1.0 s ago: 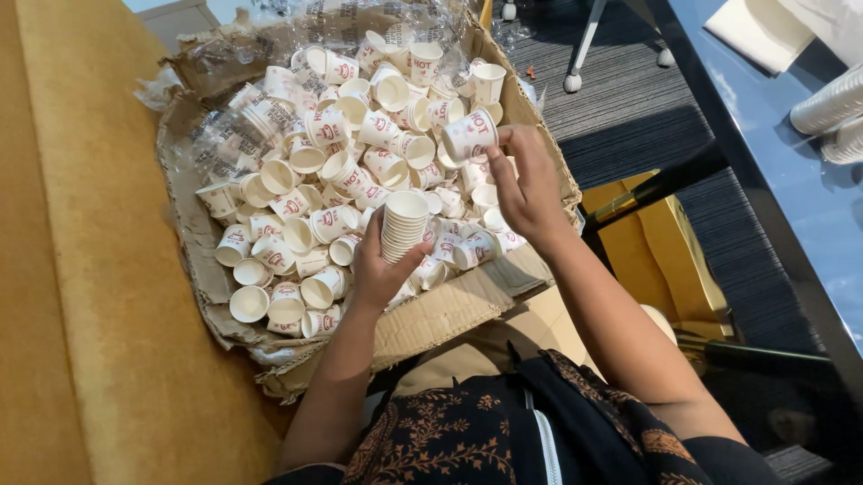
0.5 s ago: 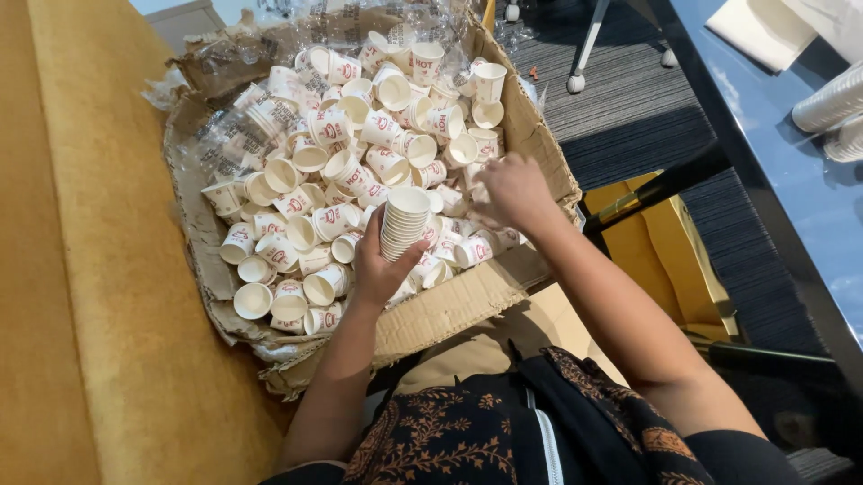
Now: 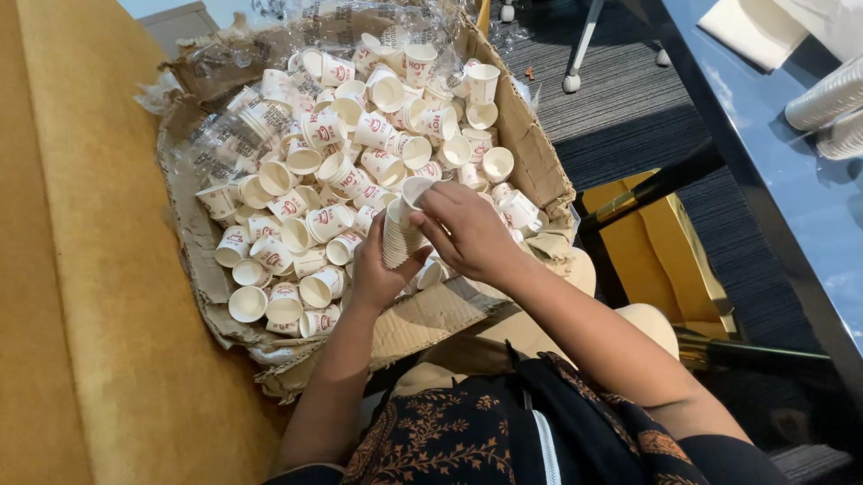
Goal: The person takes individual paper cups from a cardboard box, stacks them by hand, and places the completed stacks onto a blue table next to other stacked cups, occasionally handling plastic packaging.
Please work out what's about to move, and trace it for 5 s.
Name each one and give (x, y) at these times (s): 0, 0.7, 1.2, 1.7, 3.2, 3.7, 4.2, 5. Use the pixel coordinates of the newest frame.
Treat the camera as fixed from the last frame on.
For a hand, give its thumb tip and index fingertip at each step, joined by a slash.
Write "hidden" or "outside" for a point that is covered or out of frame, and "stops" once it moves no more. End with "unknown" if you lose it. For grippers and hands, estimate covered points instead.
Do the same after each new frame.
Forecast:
stack of white paper cups: (399, 234) (410, 228) (379, 233) (386, 235) (393, 231) (395, 233) (397, 233) (412, 235)
white paper cup with red print: hidden hidden hidden hidden (471, 178) (478, 192) (480, 187) (456, 201)
left hand: (428, 250)/(398, 209) (427, 257)/(398, 200) (384, 243)/(385, 210) (391, 245)/(393, 213) (395, 243)/(380, 189) (394, 241)/(386, 190) (396, 240)/(385, 189) (417, 256)/(401, 195)
right hand: (422, 210)/(431, 205) (396, 263)/(409, 199) (468, 192)/(461, 173) (464, 184)/(480, 170) (464, 196)/(473, 183) (474, 202)/(494, 176) (483, 197)/(498, 159) (460, 218)/(457, 203)

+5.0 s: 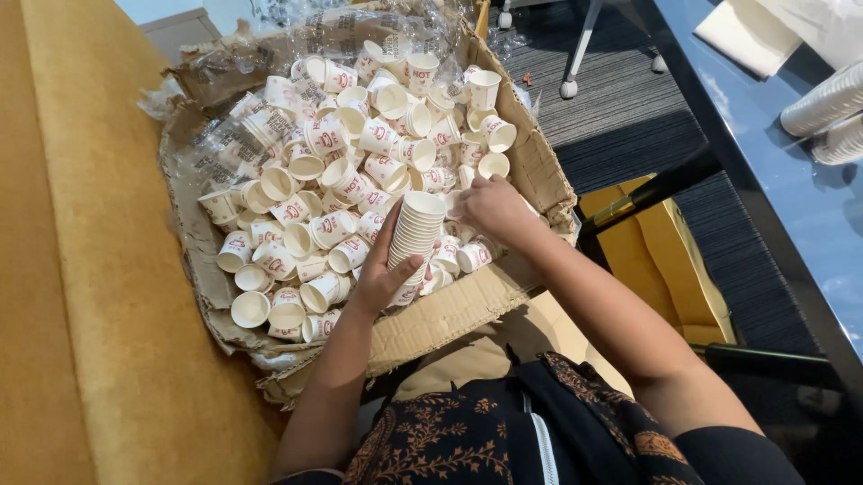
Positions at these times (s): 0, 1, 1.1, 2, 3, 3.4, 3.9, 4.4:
stack of white paper cups: (415, 238) (413, 236) (413, 235) (430, 240) (430, 237) (430, 236) (429, 234) (442, 244)
white paper cup with red print: (458, 205) (487, 204) (479, 208) hidden hidden hidden hidden hidden
white paper cup with red print: hidden hidden hidden hidden hidden (496, 170) (507, 155) (468, 214)
left hand: (420, 260)/(404, 199) (419, 257)/(401, 198) (419, 255)/(401, 198) (437, 269)/(417, 207) (438, 267)/(416, 206) (437, 266)/(416, 208) (436, 265)/(415, 206) (451, 277)/(437, 215)
right hand: (462, 222)/(460, 207) (482, 210)/(507, 198) (485, 178)/(511, 176) (464, 173)/(468, 170) (484, 157)/(492, 161) (506, 182)/(498, 171) (491, 170)/(515, 136) (442, 236)/(441, 211)

